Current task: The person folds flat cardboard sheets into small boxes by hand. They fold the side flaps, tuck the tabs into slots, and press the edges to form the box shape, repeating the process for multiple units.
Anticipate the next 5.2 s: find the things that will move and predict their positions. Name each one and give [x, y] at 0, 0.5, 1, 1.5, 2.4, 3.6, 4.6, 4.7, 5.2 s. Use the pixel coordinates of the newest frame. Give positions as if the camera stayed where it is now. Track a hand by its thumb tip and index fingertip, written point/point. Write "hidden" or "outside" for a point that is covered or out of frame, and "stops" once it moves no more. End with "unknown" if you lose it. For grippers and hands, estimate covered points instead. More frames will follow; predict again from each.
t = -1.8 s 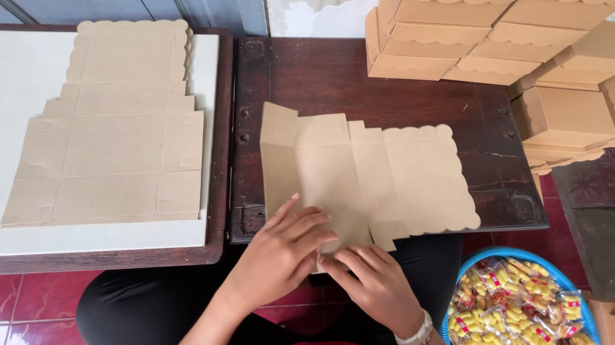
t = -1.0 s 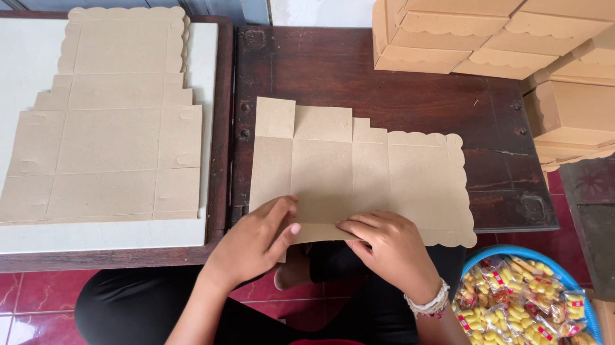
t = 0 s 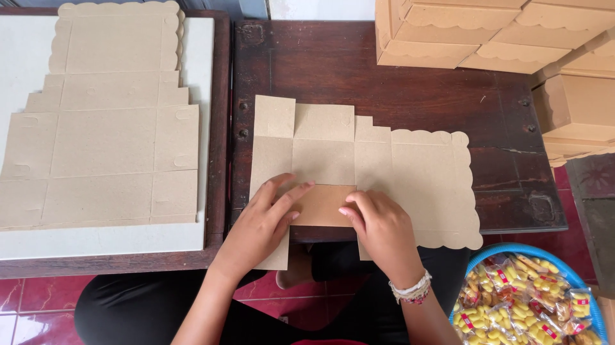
brown cardboard box blank with scalloped edge: [363, 174] [363, 175] [363, 175] [364, 175] [364, 178] [357, 196] [355, 183] [355, 180] [344, 177]
left hand: [295, 215]/[311, 188] [297, 212]/[314, 196] [298, 213]/[307, 200] [302, 216]/[311, 203] [301, 217]/[313, 203] [350, 265]/[352, 228] [325, 272]/[359, 237] [326, 264]/[351, 233] [280, 234]/[302, 218]
right hand: [341, 210]/[347, 197] [323, 222]/[339, 198] [297, 227]/[304, 188] [306, 226]/[307, 184] [343, 228]/[356, 177] [369, 242]/[367, 218] [373, 237]/[382, 215] [375, 262]/[384, 211] [383, 262]/[386, 222]

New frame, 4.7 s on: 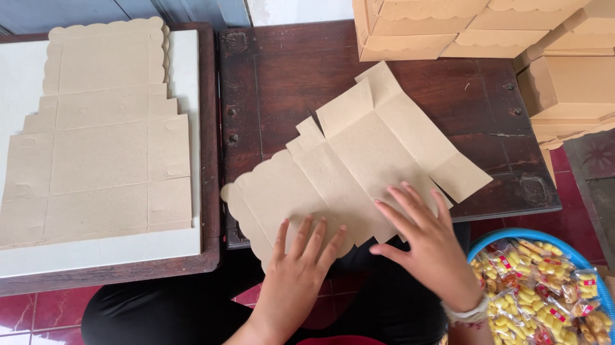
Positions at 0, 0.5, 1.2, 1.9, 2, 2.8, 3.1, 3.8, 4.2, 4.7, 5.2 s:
brown cardboard box blank with scalloped edge: [344, 174] [333, 172] [331, 166] [330, 161] [330, 159] [331, 157] [328, 151] stops
left hand: [322, 258]/[343, 226] [275, 232]/[295, 215] [268, 221]/[285, 213] [361, 231]/[365, 205] [360, 223]/[367, 193] [362, 221]/[360, 192] [358, 214]/[356, 189] [353, 210]/[351, 191] stops
right hand: [370, 253]/[374, 202] [378, 253]/[377, 213] [401, 211]/[392, 202] [389, 178]/[407, 159] [388, 178]/[405, 164] [369, 216]/[367, 200] [364, 213]/[364, 190] [388, 210]/[376, 187] [392, 211]/[377, 187] [393, 211]/[378, 186] [410, 208]/[396, 184]

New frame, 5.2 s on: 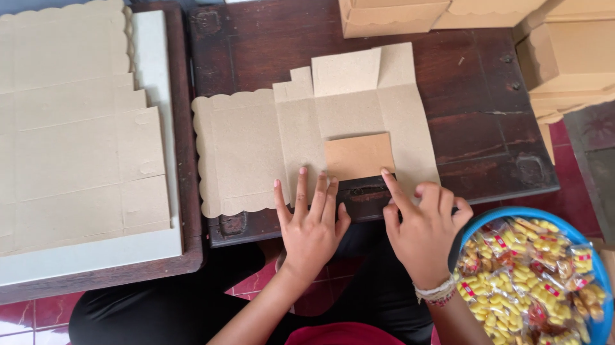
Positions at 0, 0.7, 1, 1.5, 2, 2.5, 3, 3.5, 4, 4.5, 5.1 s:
brown cardboard box blank with scalloped edge: [311, 140] [311, 141] [311, 141] [310, 140] [313, 141] [312, 142] [323, 150] [356, 224] [335, 207] [293, 138] [294, 137]
left hand: [339, 201]/[333, 180] [340, 204]/[332, 181] [342, 204]/[330, 186] [335, 206]/[332, 195] [339, 205]/[331, 196] [335, 195]/[306, 167] [321, 193]/[334, 192] [289, 230]/[287, 244] [264, 212]/[257, 213] [203, 177]/[224, 153] [270, 186]/[230, 150]
right hand: [399, 197]/[384, 173] [385, 198]/[384, 175] [373, 198]/[372, 175] [343, 198]/[336, 181] [347, 200]/[343, 184] [406, 188]/[399, 177] [518, 192]/[511, 178] [502, 172]/[486, 165] [394, 184]/[379, 186] [365, 155]/[372, 159] [361, 160]/[377, 125]

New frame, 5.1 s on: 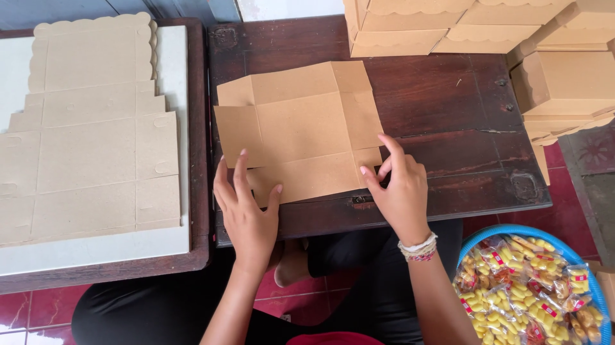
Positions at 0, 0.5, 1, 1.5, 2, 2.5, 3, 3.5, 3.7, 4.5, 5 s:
brown cardboard box blank with scalloped edge: [303, 144] [301, 146] [302, 142] [300, 141] [302, 141] [303, 144] [306, 152] [319, 155] [317, 170] [355, 202] [356, 203]
left hand: [277, 189]/[243, 153] [278, 188]/[255, 159] [279, 187]/[264, 162] [284, 191]/[276, 169] [283, 192]/[276, 169] [278, 192]/[271, 169] [275, 193]/[281, 185] [244, 196]/[216, 173] [236, 186]/[199, 155] [301, 177]/[269, 139] [301, 225]/[273, 156]
right hand: [364, 169]/[381, 136] [325, 190]/[344, 146] [283, 201]/[289, 156] [309, 194]/[324, 148] [346, 186]/[366, 146] [352, 184]/[382, 137] [361, 184]/[396, 147] [390, 191]/[393, 195] [396, 213]/[406, 216] [404, 271]/[402, 289] [372, 279]/[356, 296]

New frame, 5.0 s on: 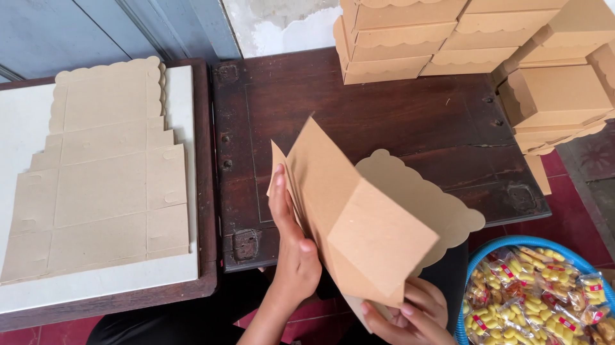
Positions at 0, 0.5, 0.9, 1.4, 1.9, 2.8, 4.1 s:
brown cardboard box blank with scalloped edge: [356, 220] [311, 213] [282, 193] [291, 185] stops
left hand: [304, 243]/[275, 180] [352, 274]/[194, 255] [235, 255]/[201, 241] [235, 235]/[201, 214] [297, 260]/[291, 218] [301, 253]/[301, 221] [311, 248]/[294, 222]
right hand: [376, 294]/[362, 311] [332, 293]/[339, 280] [306, 258]/[309, 238] [316, 239]/[317, 231] [324, 238]/[324, 235] [326, 213]/[329, 216] [305, 222]/[323, 193]

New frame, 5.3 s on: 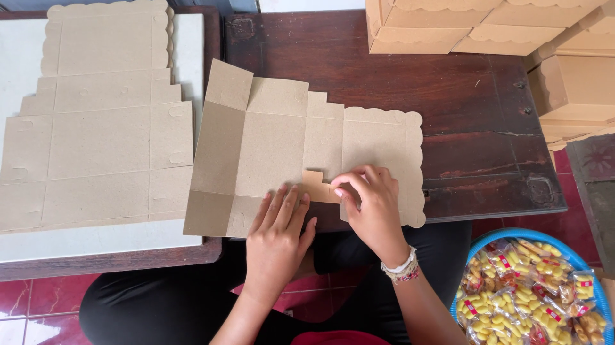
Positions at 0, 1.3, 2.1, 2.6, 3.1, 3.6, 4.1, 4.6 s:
brown cardboard box blank with scalloped edge: [311, 158] [317, 164] [339, 198] [388, 194] [371, 159] [366, 158] stops
left hand: [313, 216]/[307, 198] [304, 221]/[314, 217] [264, 205]/[280, 212] [236, 217]/[258, 206] [314, 241]/[325, 228] [329, 224]/[336, 206] [330, 224]/[335, 208] [351, 224]/[357, 195]
right hand: [342, 188]/[334, 190] [376, 177]/[372, 163] [425, 203]/[408, 180] [453, 209]/[445, 198] [373, 210]/[371, 210] [361, 211]/[356, 206] [364, 190]/[354, 166] [359, 189]/[369, 158]

